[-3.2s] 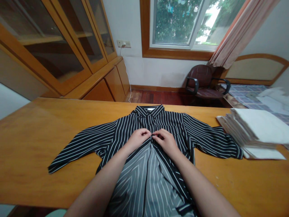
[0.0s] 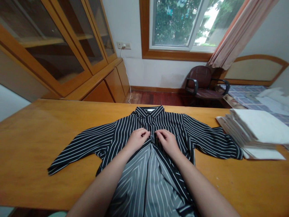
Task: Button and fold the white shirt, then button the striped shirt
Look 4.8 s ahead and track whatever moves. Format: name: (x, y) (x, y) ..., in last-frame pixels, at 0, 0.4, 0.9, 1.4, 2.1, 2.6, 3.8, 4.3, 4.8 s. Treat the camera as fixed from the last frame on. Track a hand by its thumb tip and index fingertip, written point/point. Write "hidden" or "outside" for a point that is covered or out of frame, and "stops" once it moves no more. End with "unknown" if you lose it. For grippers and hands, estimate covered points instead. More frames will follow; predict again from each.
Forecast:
black shirt with white stripes: (151, 146) (151, 146) (151, 145) (154, 138) (154, 143) (156, 149) (154, 143) stops
left hand: (149, 133)/(149, 137) (142, 129)/(144, 126) (147, 130)/(146, 121) (150, 123)/(148, 116) (125, 168)/(128, 151) (125, 166)/(131, 152) (139, 142)/(140, 132) stops
right hand: (158, 133)/(155, 134) (162, 132)/(160, 128) (160, 133)/(161, 125) (163, 124)/(163, 117) (177, 165)/(174, 151) (192, 157)/(185, 149) (174, 155)/(170, 141) (160, 150)/(162, 152) (159, 149)/(159, 151)

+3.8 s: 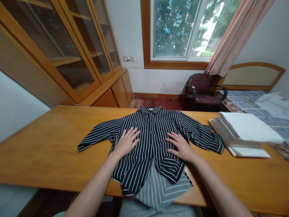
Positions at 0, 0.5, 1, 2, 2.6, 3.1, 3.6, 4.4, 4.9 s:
left hand: (139, 140)/(140, 132) (138, 140)/(140, 131) (138, 139)/(140, 131) (150, 136)/(151, 135) (147, 133)/(150, 134) (149, 138)/(151, 136) (151, 137)/(152, 137) (151, 134)/(152, 135) (151, 134)/(153, 134)
right hand: (168, 151)/(165, 140) (155, 145)/(157, 147) (155, 145)/(155, 147) (157, 137)/(160, 142) (155, 136)/(156, 136) (157, 136)/(155, 137) (158, 137)/(157, 138) (157, 132)/(156, 134) (155, 133)/(154, 133)

